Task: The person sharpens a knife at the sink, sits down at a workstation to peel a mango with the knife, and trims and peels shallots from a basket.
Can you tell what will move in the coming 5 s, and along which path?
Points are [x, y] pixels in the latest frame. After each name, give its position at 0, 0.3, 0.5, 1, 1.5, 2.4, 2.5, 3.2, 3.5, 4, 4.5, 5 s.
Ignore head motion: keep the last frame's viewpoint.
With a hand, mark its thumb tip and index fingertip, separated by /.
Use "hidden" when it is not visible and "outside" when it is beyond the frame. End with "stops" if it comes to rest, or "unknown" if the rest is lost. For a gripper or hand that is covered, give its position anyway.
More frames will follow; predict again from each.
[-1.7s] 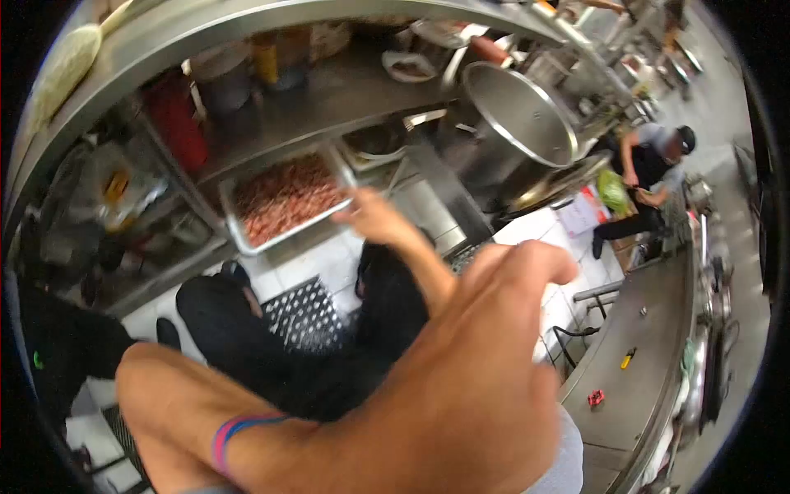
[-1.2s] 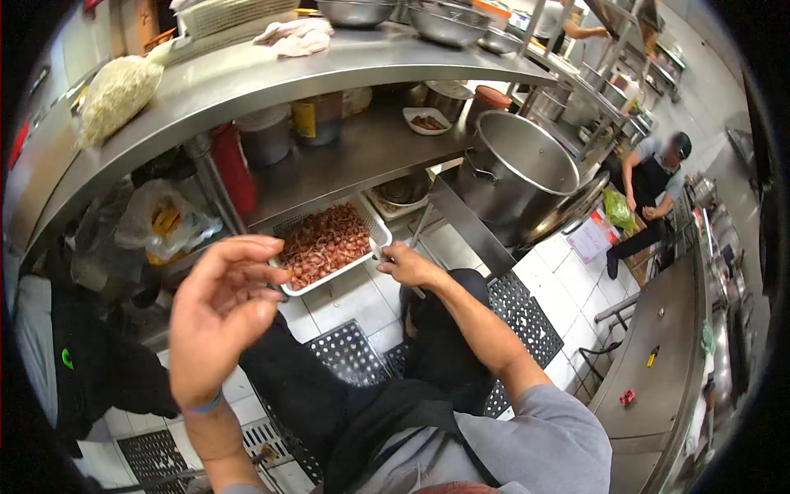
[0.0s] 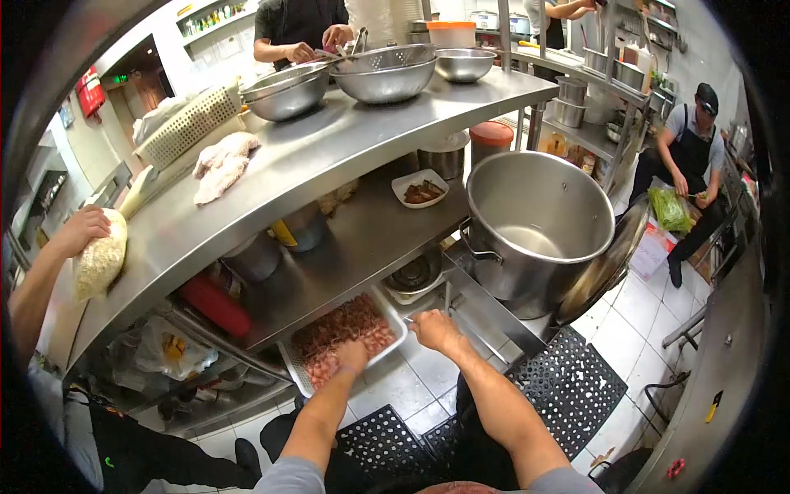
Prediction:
small metal knife: [410, 322] [405, 320] [393, 319] [389, 316] [386, 314] [394, 329] [391, 328] [389, 329] [367, 321] [347, 329] [339, 333] [331, 337]
small shallot: hidden hidden hidden hidden hidden hidden hidden [324, 335] [311, 335] [302, 330] [319, 331] [314, 328]
left hand: [361, 349]/[356, 343] [356, 339]/[349, 329] [349, 344]/[340, 329] [304, 321]/[316, 326] [312, 342]/[301, 336] [328, 361]/[326, 361] [328, 358]/[326, 361] [329, 337]/[332, 334] [316, 342]/[319, 334] [301, 335]/[303, 333] [310, 336]/[315, 325] [304, 332]/[307, 323]
right hand: [413, 325]/[417, 324] [408, 326]/[408, 319] [399, 324]/[398, 317] [386, 317]/[389, 309] [389, 321]/[390, 308] [396, 339]/[396, 325] [395, 340]/[395, 325] [391, 338]/[390, 323] [368, 331]/[371, 321] [344, 315]/[346, 336] [342, 322]/[338, 324] [333, 340]/[331, 327]

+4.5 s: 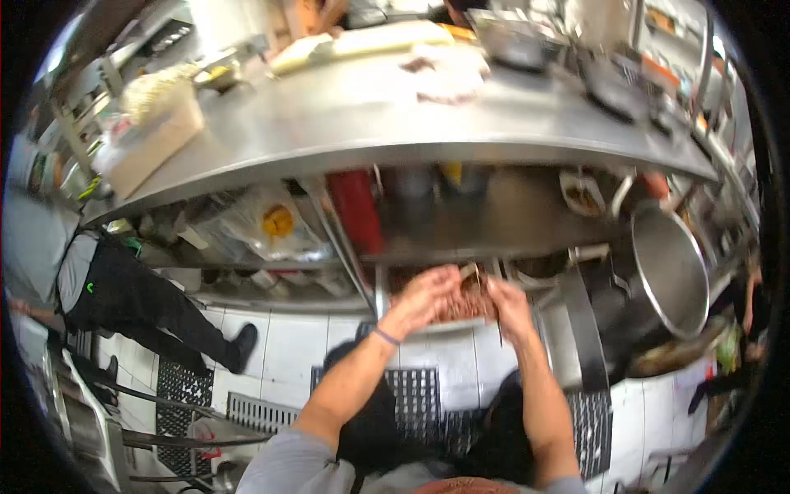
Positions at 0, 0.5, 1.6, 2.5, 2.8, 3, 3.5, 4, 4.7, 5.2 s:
small metal knife: [478, 290] [469, 290] [483, 281] hidden hidden hidden [487, 347] [486, 348] [479, 327] [473, 311]
small shallot: [459, 278] [457, 274] [438, 271] [463, 283] [464, 283] [466, 281] [464, 281] [466, 283] [462, 281] [457, 282]
left hand: [449, 279]/[457, 271] [448, 273]/[451, 265] [429, 265]/[439, 263] [455, 282]/[466, 277] [458, 282]/[465, 274] [460, 282]/[465, 276] [459, 285]/[463, 277] [465, 286]/[467, 276] [457, 283]/[464, 275] [451, 279]/[454, 276]
right hand: [491, 282]/[480, 280] [471, 294]/[472, 280] [485, 288]/[484, 283] [465, 294]/[465, 282] [466, 292]/[464, 283] [468, 291]/[466, 282] [466, 293]/[465, 285] [469, 288]/[468, 284] stops

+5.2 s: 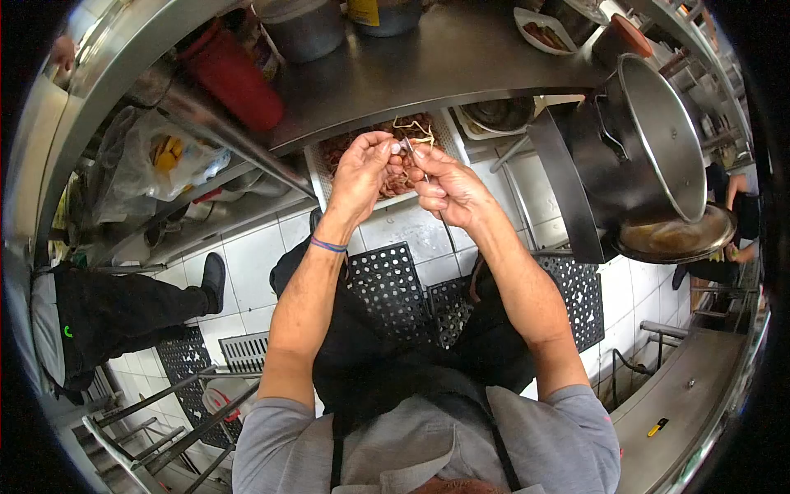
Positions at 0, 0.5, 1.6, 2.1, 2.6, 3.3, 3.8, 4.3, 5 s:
small metal knife: [427, 183] [437, 183] [400, 155] [395, 153] [400, 157] [442, 183] [449, 181] [448, 182] [401, 165]
small shallot: [396, 147] [376, 145] [395, 145] [390, 145] [390, 149] [412, 132] [425, 127] [422, 127] [391, 157]
left hand: [387, 144]/[391, 139] [367, 142]/[378, 136] [386, 147]/[395, 138] [383, 149]/[391, 139] [379, 147]/[389, 142] [331, 228]/[337, 222] outside/[436, 492] [495, 450]/[491, 433] [380, 155]/[394, 153]
right hand: [420, 151]/[411, 151] [425, 145]/[425, 148] [404, 162]/[409, 143] [400, 162]/[399, 149] [401, 164]/[394, 149] [426, 145]/[418, 133] [442, 139]/[432, 127] [438, 144]/[429, 132] [403, 171]/[398, 156]

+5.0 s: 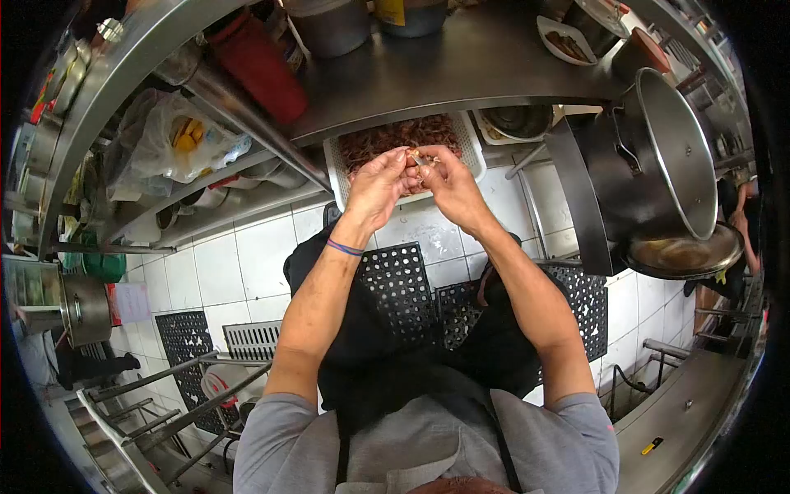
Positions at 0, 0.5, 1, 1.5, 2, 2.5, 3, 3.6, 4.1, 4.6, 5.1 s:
small metal knife: [420, 163] [417, 165] [440, 195] [445, 195] [447, 185] [469, 172] [473, 173] [448, 187] [436, 185] stops
small shallot: [411, 154] [411, 154] [412, 154] [408, 153] [390, 147] [367, 147] [369, 144] [398, 149] stops
left hand: [400, 152]/[413, 151] [405, 156]/[413, 149] [413, 159]/[413, 146] [399, 152]/[411, 142] [381, 142]/[392, 135] [360, 144]/[364, 139] [365, 144]/[370, 135] [392, 147]/[400, 143] [400, 152]/[407, 146] stops
right hand: [422, 169]/[418, 154] [420, 169]/[416, 156] [421, 159]/[419, 157] [433, 159]/[417, 152] [435, 152]/[424, 143] [464, 145]/[460, 141] [461, 144]/[459, 144] [427, 161]/[418, 151] [418, 164]/[414, 143] stops

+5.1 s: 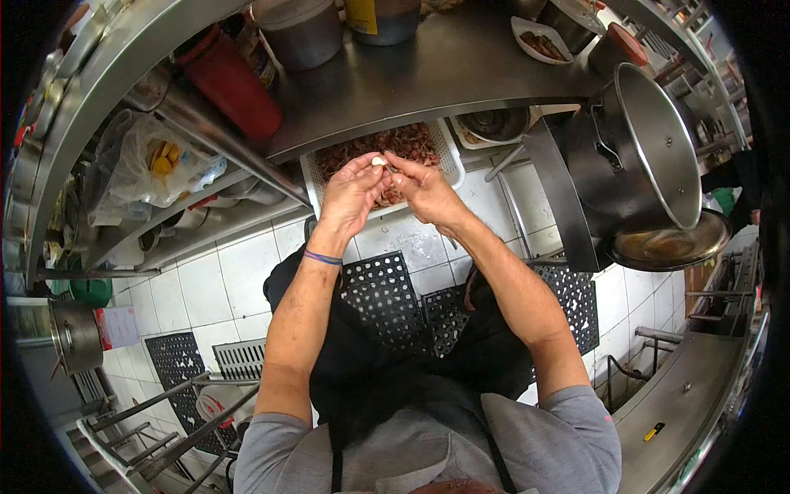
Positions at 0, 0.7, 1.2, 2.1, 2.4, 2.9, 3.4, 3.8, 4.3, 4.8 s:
small metal knife: [417, 201] [416, 201] [416, 199] [421, 199] [421, 197] [431, 186] [436, 188] [387, 174] [393, 167] [404, 155]
small shallot: [379, 162] [380, 164] [376, 160] [380, 166] [383, 165] [376, 164] [365, 154] [375, 160] [380, 160] [363, 153]
left hand: [376, 165]/[381, 156] [381, 167]/[380, 160] [372, 162]/[378, 150] [377, 166]/[384, 154] [377, 163]/[380, 157] [373, 162]/[380, 157] [355, 152]/[367, 148] [362, 151]/[373, 158] [369, 154]/[379, 160] [355, 152]/[365, 152]
right hand: [393, 178]/[387, 161] [395, 173]/[386, 158] [400, 170]/[389, 161] [398, 173]/[390, 161] [405, 168]/[393, 159] [415, 156]/[408, 147] [414, 163]/[413, 153] [390, 181]/[385, 159] [396, 171]/[387, 158] [403, 159]/[408, 144]

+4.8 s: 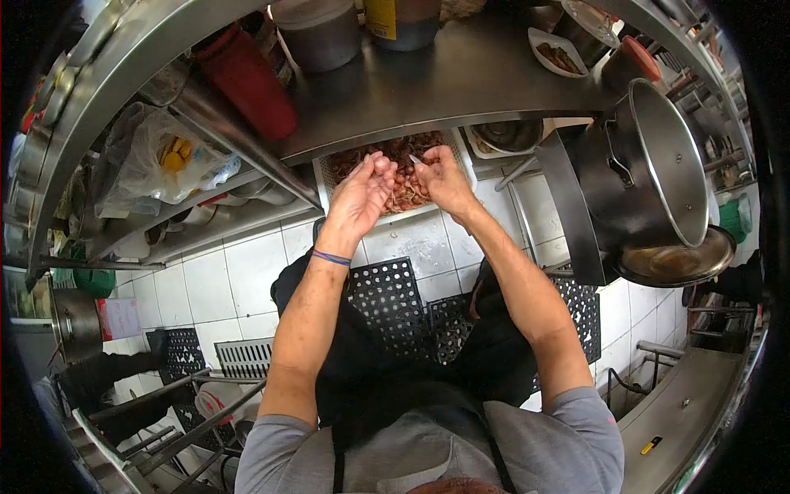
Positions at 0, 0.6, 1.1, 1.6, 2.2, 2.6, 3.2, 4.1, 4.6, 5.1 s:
small metal knife: [418, 163] [397, 174] [399, 176] [397, 175] [425, 204] stops
small shallot: [379, 159] [386, 169] stops
left hand: [371, 158]/[381, 158] [374, 158]/[384, 163] [377, 162]/[385, 163] stops
right hand: [418, 167]/[423, 152] [399, 183]/[392, 158] [398, 183]/[392, 162] [399, 181]/[393, 163] [406, 177]/[395, 169] [418, 167]/[405, 161] [409, 178]/[397, 164] stops

